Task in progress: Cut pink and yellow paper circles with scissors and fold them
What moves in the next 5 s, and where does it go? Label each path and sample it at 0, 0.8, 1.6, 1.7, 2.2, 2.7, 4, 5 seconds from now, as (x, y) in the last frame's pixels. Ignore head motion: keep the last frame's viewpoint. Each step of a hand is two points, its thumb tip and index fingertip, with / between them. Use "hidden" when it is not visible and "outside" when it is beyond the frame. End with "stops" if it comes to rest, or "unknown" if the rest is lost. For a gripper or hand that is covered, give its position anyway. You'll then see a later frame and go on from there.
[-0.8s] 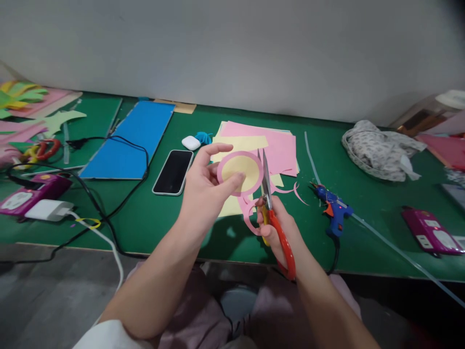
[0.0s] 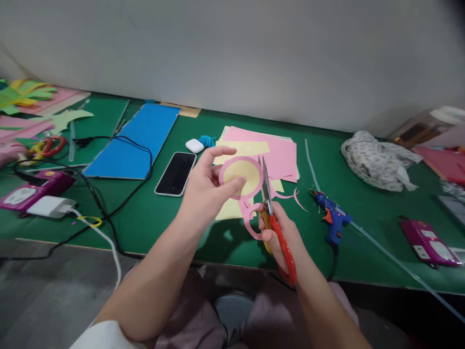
red and yellow handled scissors: (270, 211) (270, 213) (281, 200) (289, 198) (301, 193) (318, 192) (305, 194) (297, 194)
pink and yellow paper circles: (241, 177) (239, 178) (241, 179) (244, 179) (256, 190) (285, 277) (267, 171) (265, 205)
pink paper ring scrap: (257, 221) (257, 221) (257, 221) (257, 221) (276, 234) (278, 233) hidden hidden
left hand: (244, 180)/(236, 154) (241, 180)/(235, 155) (246, 182)/(239, 158) (248, 182)/(241, 160) (259, 189)/(254, 171) (275, 272)/(296, 277) (271, 173)/(266, 147) (264, 206)/(267, 167)
right hand: (260, 232)/(256, 213) (263, 235)/(258, 217) (281, 217)/(268, 193) (280, 206)/(275, 189) (281, 195)/(291, 185) (302, 188)/(312, 181) (284, 193)/(300, 177) (271, 198)/(286, 196)

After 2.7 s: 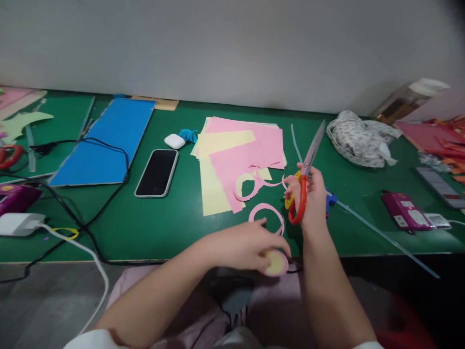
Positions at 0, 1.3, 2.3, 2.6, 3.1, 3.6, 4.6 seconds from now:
red and yellow handled scissors: (303, 176) (291, 180) (281, 180) (289, 175) (296, 173) (290, 176) hidden
pink and yellow paper circles: (275, 263) (251, 160) (251, 195) (252, 183) (258, 187) (257, 184) (233, 169)
left hand: (265, 259)/(286, 262) (255, 162)/(247, 135) (250, 196)/(251, 156) (254, 184)/(245, 148) (261, 184)/(245, 156) (262, 184)/(246, 162) (238, 169)/(211, 126)
right hand: (286, 174)/(297, 166) (269, 181)/(285, 163) (255, 187)/(272, 184) (259, 185)/(275, 182) (265, 182)/(279, 181) (260, 182)/(275, 183) unknown

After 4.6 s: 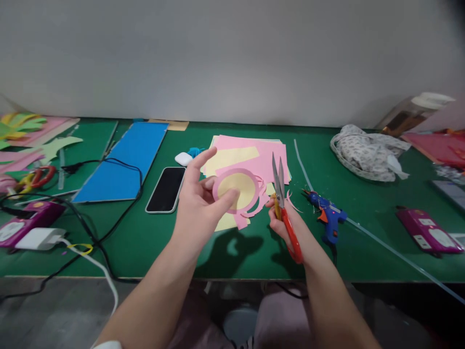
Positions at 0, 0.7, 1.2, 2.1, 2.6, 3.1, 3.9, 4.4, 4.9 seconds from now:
red and yellow handled scissors: hidden (270, 212) (267, 213) (266, 214) (268, 216) (268, 220) (270, 223) (272, 225) (274, 225)
pink and yellow paper circles: (236, 190) (234, 196) (236, 199) (235, 201) (233, 201) (229, 204) (225, 209) (224, 212) (223, 215)
left hand: (241, 190)/(217, 151) (237, 198)/(215, 151) (235, 202)/(220, 154) (235, 199)/(224, 155) (233, 201)/(225, 156) (229, 204)/(226, 161) (227, 209)/(227, 164) (224, 214)/(229, 168) (221, 215)/(231, 173)

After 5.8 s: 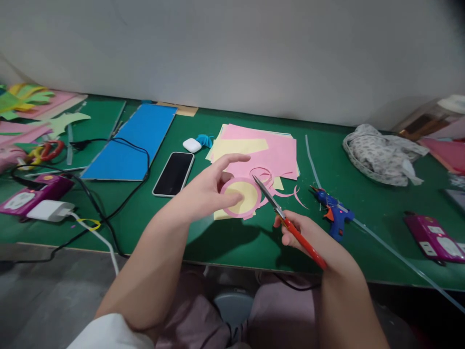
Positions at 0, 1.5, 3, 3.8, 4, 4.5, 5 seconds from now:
red and yellow handled scissors: (280, 212) (276, 195) stops
pink and yellow paper circles: (240, 198) (251, 188) (255, 190) (251, 188) (252, 188) (259, 192) (260, 192)
left hand: (239, 197)/(248, 161) (252, 188)/(251, 179) (256, 189)/(256, 178) (252, 186)/(252, 177) (252, 186)/(254, 178) (257, 191)/(263, 182) (257, 191)/(263, 182)
right hand: (271, 240)/(277, 231) (279, 199)/(282, 197) (304, 216)/(306, 205) (308, 220)/(310, 204) (309, 220)/(311, 206) (298, 217)/(306, 206) (295, 223)/(301, 206)

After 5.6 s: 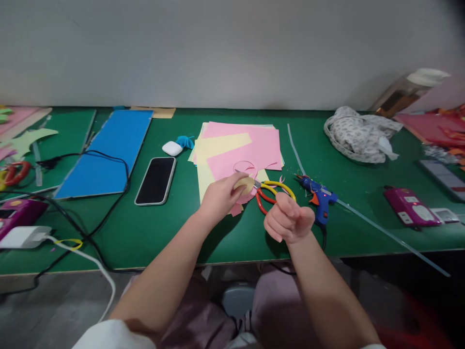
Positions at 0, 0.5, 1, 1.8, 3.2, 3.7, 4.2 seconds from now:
pink and yellow paper circles: (244, 187) (243, 186) (242, 184) (254, 192) (254, 195) (252, 195) (249, 195)
left hand: (241, 187)/(247, 176) (242, 187)/(247, 176) (244, 182)/(241, 166) (254, 192)/(252, 173) unknown
right hand: (299, 210)/(293, 214) (294, 209)/(295, 219) (280, 199)/(285, 215) (258, 190)/(259, 195) (257, 192)/(260, 195) unknown

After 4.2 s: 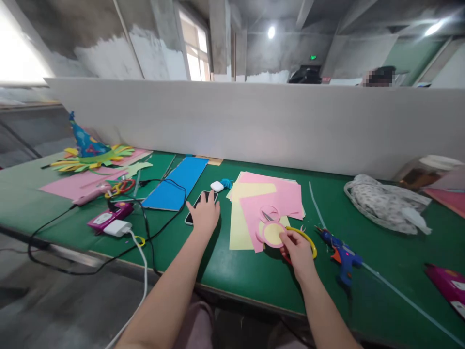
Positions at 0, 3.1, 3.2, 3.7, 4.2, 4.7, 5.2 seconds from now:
pink and yellow paper circles: (274, 234) (275, 235) (274, 233) (273, 221) (267, 216) (261, 211) (254, 215)
right hand: (278, 231)/(280, 237) (279, 231)/(279, 238) (278, 230)/(279, 235) (278, 218)/(281, 227) unknown

